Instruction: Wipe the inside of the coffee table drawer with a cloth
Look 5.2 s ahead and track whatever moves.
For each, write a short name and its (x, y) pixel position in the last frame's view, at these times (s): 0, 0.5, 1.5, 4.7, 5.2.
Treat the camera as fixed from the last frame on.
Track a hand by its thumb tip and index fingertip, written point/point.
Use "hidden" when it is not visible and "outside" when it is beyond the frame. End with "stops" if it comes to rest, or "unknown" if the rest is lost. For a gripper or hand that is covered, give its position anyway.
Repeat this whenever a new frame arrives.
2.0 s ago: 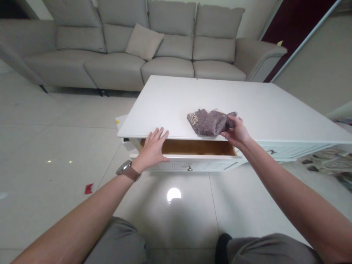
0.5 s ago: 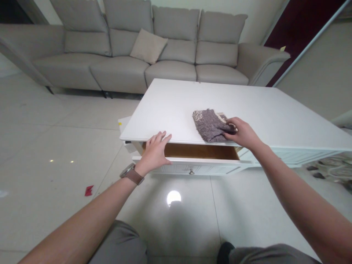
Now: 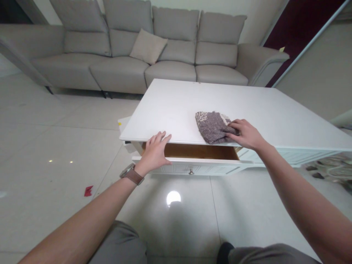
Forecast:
left hand: (171, 163)/(172, 136) (171, 162)/(172, 136) (172, 162)/(172, 136) (165, 146)/(170, 131) (171, 145)/(172, 131)
right hand: (227, 132)/(227, 131) (227, 121)/(231, 121) (221, 144)/(214, 129) unknown

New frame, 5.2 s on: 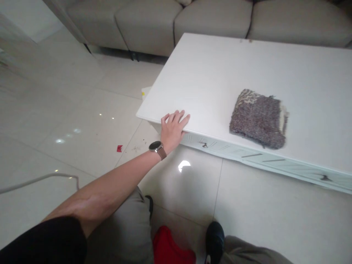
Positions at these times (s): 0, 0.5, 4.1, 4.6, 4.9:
gray-brown patterned cloth: (259, 119) (259, 119) (259, 119) (254, 117) (242, 129)
wooden drawer with white front: (205, 144) (203, 146) (198, 167) (195, 169) (198, 170)
left hand: (185, 133)/(190, 117) (194, 178)/(202, 168) (186, 204)/(189, 206) (184, 208)/(187, 208) (218, 208)/(213, 188)

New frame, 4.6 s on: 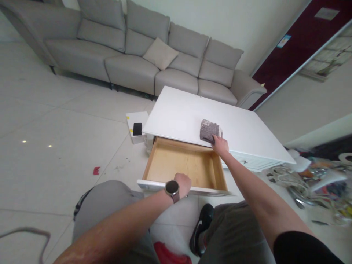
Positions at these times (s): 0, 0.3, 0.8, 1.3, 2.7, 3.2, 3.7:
gray-brown patterned cloth: (210, 132) (206, 137) (191, 155) hidden (205, 163) (212, 171) (206, 172)
left hand: (185, 184)/(186, 188) (204, 169)/(199, 165) (187, 150)/(186, 149) unknown
right hand: (214, 144)/(213, 136) (209, 146)/(209, 144) (193, 161)/(193, 158) (199, 177)/(197, 173) (201, 191)/(196, 192) (194, 203)/(186, 196) (192, 209)/(184, 200)

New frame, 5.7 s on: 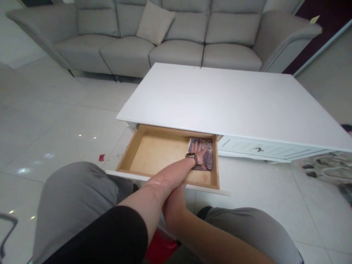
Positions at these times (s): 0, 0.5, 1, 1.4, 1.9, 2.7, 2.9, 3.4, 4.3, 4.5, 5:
gray-brown patterned cloth: (200, 153) (199, 157) (188, 162) (149, 156) (150, 151) (167, 147) (185, 150) (200, 154) (165, 157) (149, 155) (149, 155)
left hand: (203, 170)/(208, 145) (203, 169)/(205, 150) (186, 176)/(194, 155) (146, 169)/(158, 148) (147, 164)/(157, 142) (165, 158)/(175, 138) (181, 161)/(193, 141) (198, 166)/(208, 150) (160, 170)/(172, 148) (146, 165)/(159, 148) (144, 169)/(157, 149)

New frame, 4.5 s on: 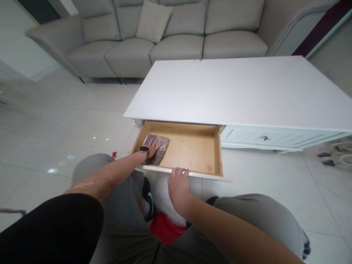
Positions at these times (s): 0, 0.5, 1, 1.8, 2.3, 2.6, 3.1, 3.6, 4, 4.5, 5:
gray-brown patterned cloth: (156, 150) (156, 149) (147, 135) (143, 135) (144, 134) (144, 134) (148, 133) (144, 137) (141, 141) (144, 137) (142, 137)
left hand: (154, 159)/(165, 143) (152, 162)/(163, 143) (146, 141)/(148, 130) (146, 144)/(149, 130) (147, 144)/(147, 122) (146, 140)/(147, 126) (150, 140)/(154, 131) unknown

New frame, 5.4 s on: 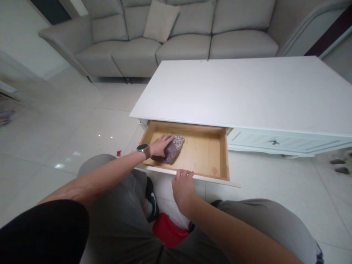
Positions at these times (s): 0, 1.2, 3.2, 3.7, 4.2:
gray-brown patterned cloth: (171, 148) (164, 131) (220, 140) (220, 162) (221, 167)
left hand: (164, 156)/(173, 136) (170, 124)/(164, 120) (227, 138)/(227, 133) (223, 168)/(227, 163) (219, 173)/(228, 171)

